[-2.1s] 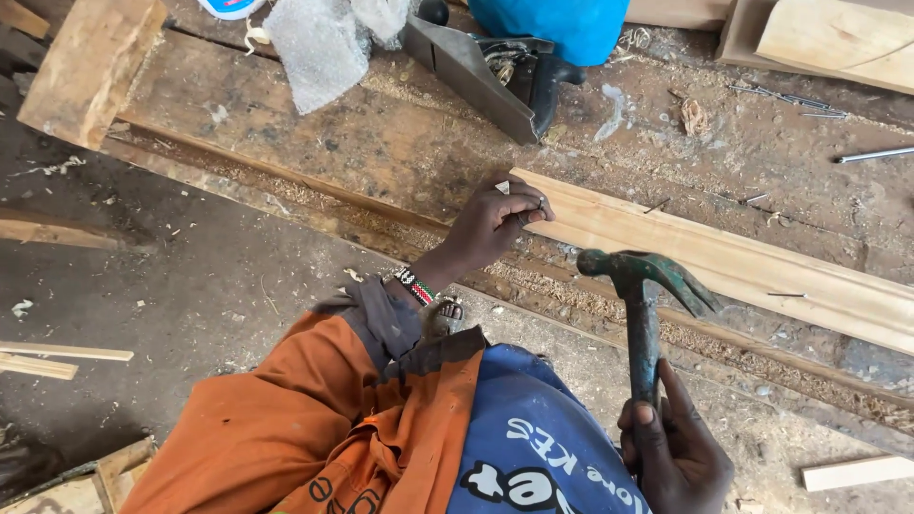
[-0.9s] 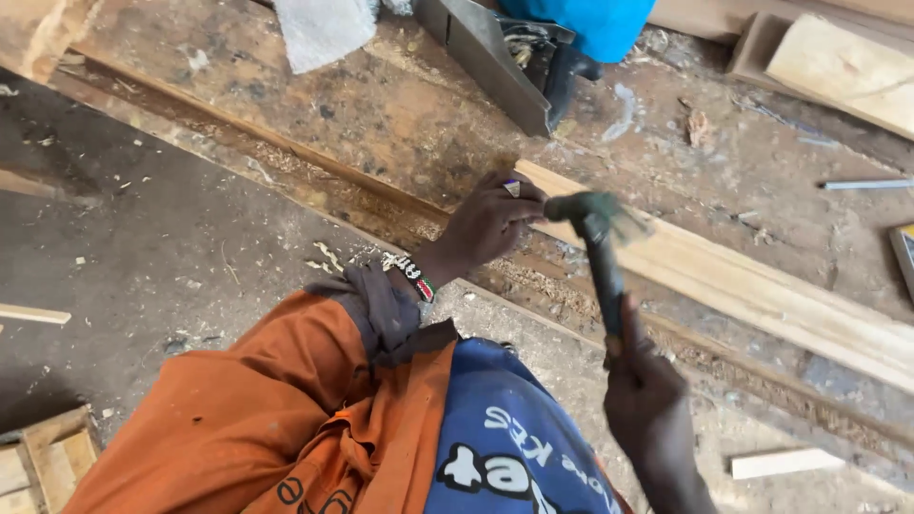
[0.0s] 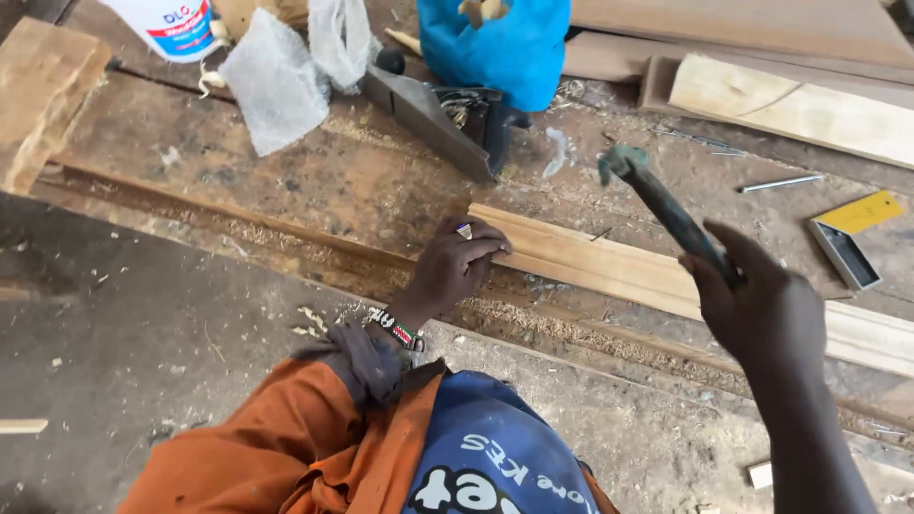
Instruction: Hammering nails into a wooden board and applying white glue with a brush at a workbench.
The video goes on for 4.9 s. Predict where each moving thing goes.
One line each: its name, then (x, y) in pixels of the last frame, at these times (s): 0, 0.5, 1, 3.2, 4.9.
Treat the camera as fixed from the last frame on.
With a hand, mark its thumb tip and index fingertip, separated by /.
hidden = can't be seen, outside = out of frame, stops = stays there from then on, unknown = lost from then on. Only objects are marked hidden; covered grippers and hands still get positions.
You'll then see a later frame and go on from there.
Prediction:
green claw hammer: (671, 214) (635, 178) (648, 187) stops
long pale wooden board: (700, 290) (700, 290) outside (706, 311) outside
white plastic glue tub: (169, 24) (169, 24) (169, 24) (169, 24) (239, 33)
wooden glue spreading stick: hidden outside hidden hidden (401, 59)
left hand: (492, 248)/(509, 248) (497, 250)/(511, 249) (508, 267)/(515, 266) (245, 191)/(247, 189) (291, 133)/outside
right hand: (687, 262)/(711, 230) (714, 214)/(718, 200) (800, 413)/(777, 398) (831, 344)/(814, 341) (625, 384)/(624, 331)

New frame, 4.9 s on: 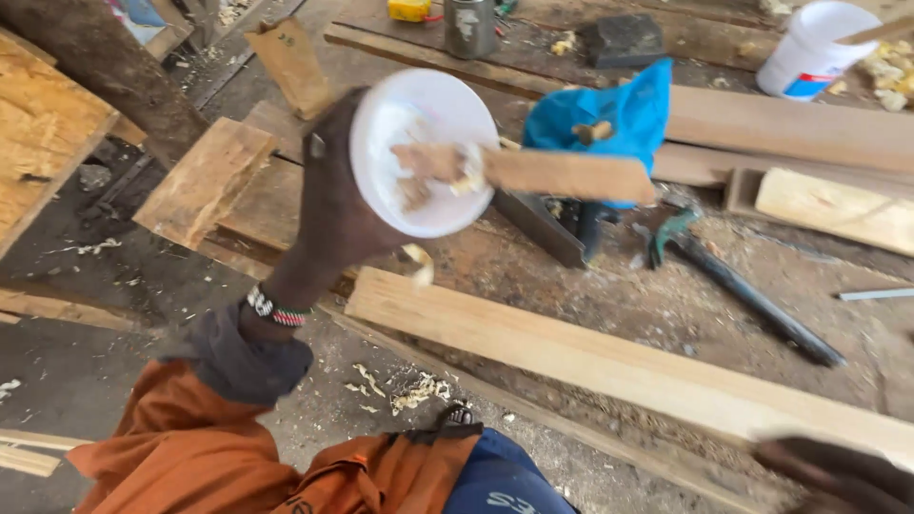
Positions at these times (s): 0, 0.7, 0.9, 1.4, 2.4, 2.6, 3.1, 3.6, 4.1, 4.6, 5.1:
white plastic glue tub: (424, 154) (778, 409) (895, 506) outside outside outside outside outside outside outside outside
wooden glue spreading stick: (528, 171) outside outside outside outside outside outside outside outside outside outside
left hand: (448, 227)/(361, 107) (819, 504)/(866, 389) outside outside outside outside outside outside outside outside outside
right hand: (756, 487)/(754, 433) outside outside outside outside outside outside outside outside outside outside

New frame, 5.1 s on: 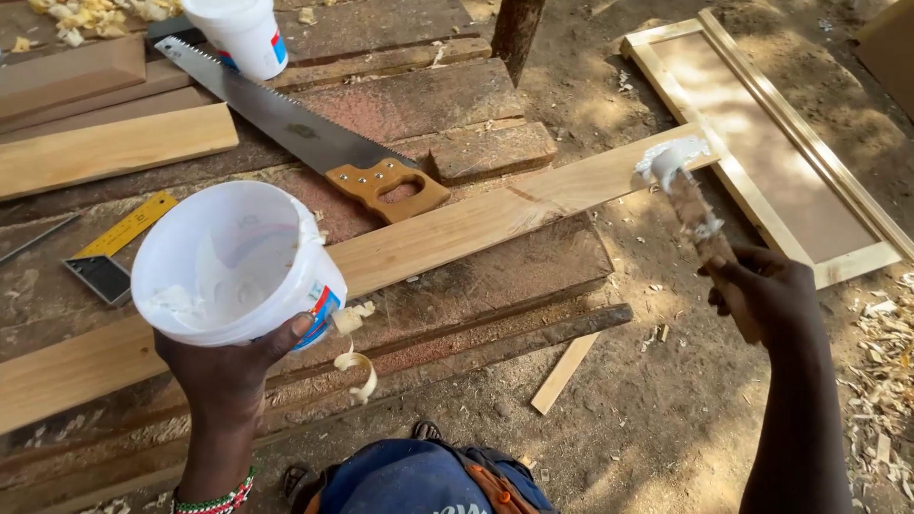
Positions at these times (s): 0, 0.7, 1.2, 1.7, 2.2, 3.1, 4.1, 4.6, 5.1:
white plastic glue tub: (236, 268) (221, 284) (262, 271) (239, 287) (189, 293) (116, 286) (92, 273) (123, 274) (128, 273)
wooden glue spreading stick: (707, 236) (717, 218) (720, 223) (646, 208) (622, 221) (577, 254) (518, 245) (470, 294) (420, 307)
left hand: (301, 315)/(196, 251) (286, 328)/(179, 268) (318, 322)/(224, 254) (301, 337)/(201, 270) (257, 343)/(145, 287) (150, 335)/(68, 284) (131, 336)/(66, 263) (166, 328)/(91, 255) (173, 328)/(96, 261)
right hand: (713, 261)/(710, 261) (716, 240)/(717, 238) (713, 243)/(718, 241) (652, 236)/(654, 236) (642, 251)/(646, 263) (594, 307)/(592, 300) (545, 295)/(545, 279) (477, 353)/(474, 325) (440, 369)/(450, 342)

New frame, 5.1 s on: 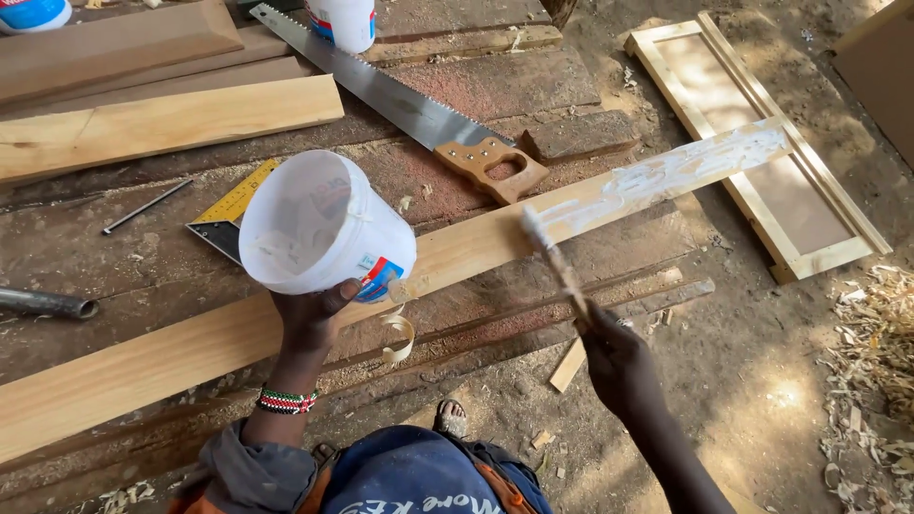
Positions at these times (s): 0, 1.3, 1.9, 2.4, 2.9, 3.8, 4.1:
white plastic glue tub: (326, 228) (333, 228) (325, 224) (325, 225) (324, 229) (216, 265) (152, 292)
wooden glue spreading stick: (560, 271) (653, 261) (536, 274) (524, 282) (547, 258) (458, 307) (499, 302)
left hand: (367, 281)/(293, 216) (374, 281)/(299, 211) (361, 279)/(292, 210) (357, 280)/(293, 210) (361, 274)/(283, 209) (249, 328)/(166, 258) (187, 350)/(95, 285)
right hand: (585, 326)/(588, 302) (655, 319)/(660, 293) (561, 331)/(562, 303) (538, 344)/(537, 318) (560, 318)/(558, 302) (466, 374)/(472, 341) (513, 361)/(516, 334)

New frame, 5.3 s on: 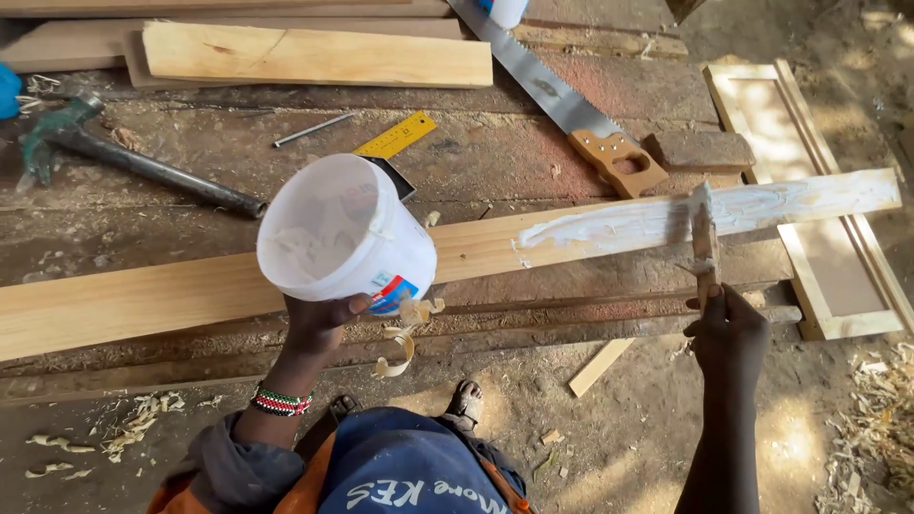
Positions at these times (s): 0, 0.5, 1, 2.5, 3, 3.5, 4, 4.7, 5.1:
white plastic glue tub: (346, 236) (343, 253) (420, 317) (445, 377) (265, 296) (215, 283) (204, 289) (158, 300) (52, 326)
wooden glue spreading stick: (706, 254) (541, 281) (656, 352) (590, 388) (539, 330) (518, 326) (527, 287) (486, 297) (469, 293)
left hand: (361, 299)/(307, 217) (363, 315)/(315, 229) (440, 379)/(355, 275) (464, 439)/(385, 348) (307, 360)/(194, 262) (257, 355)/(168, 257) (251, 357)/(160, 262) (209, 359)/(109, 270) (104, 390)/outside
right hand: (704, 295)/(686, 306) (563, 347)/(548, 341) (687, 380)/(644, 383) (627, 410)/(597, 432) (563, 385)/(553, 370) (531, 371)/(533, 362) (551, 336)/(557, 322) (506, 358)/(505, 346) (493, 360)/(486, 355)

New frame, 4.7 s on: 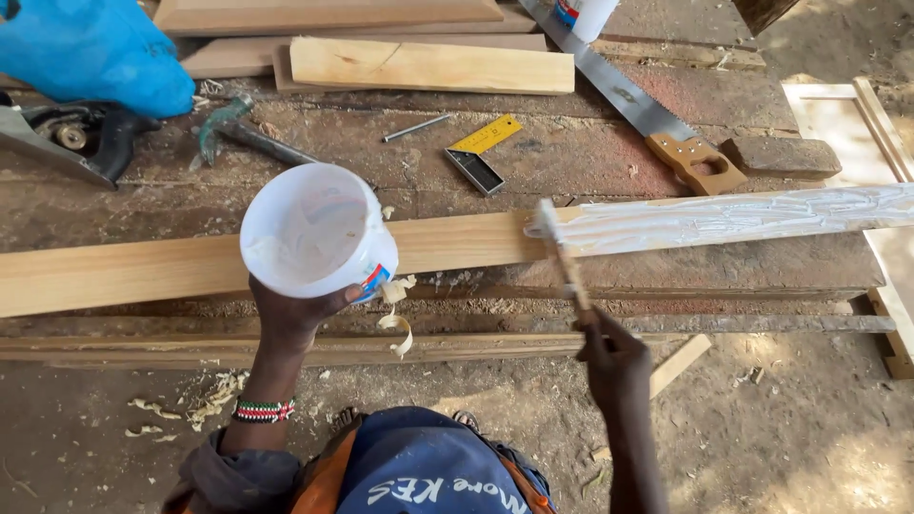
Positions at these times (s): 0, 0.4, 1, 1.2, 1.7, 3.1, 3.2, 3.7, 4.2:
white plastic glue tub: (317, 234) (246, 245) (233, 255) (231, 254) (210, 248) (154, 243) (160, 246) (210, 284) (219, 342)
wooden glue spreading stick: (568, 268) (552, 264) (616, 292) (550, 309) (521, 284) (489, 266) (436, 286) (502, 305) (397, 308)
left hand: (351, 286)/(283, 208) (279, 298)/(211, 222) (262, 308)/(197, 231) (262, 305)/(196, 229) (241, 301)/(181, 225) (171, 303)/(139, 214) (179, 306)/(137, 220) (236, 339)/(179, 262) (267, 411)/(185, 325)
right hand: (587, 323)/(584, 316) (574, 325)/(565, 323) (615, 349)/(609, 341) (556, 364)/(557, 351) (544, 341)/(546, 330) (493, 329)/(490, 322) (459, 349)/(461, 333) (512, 359)/(517, 343) (425, 360)/(430, 338)

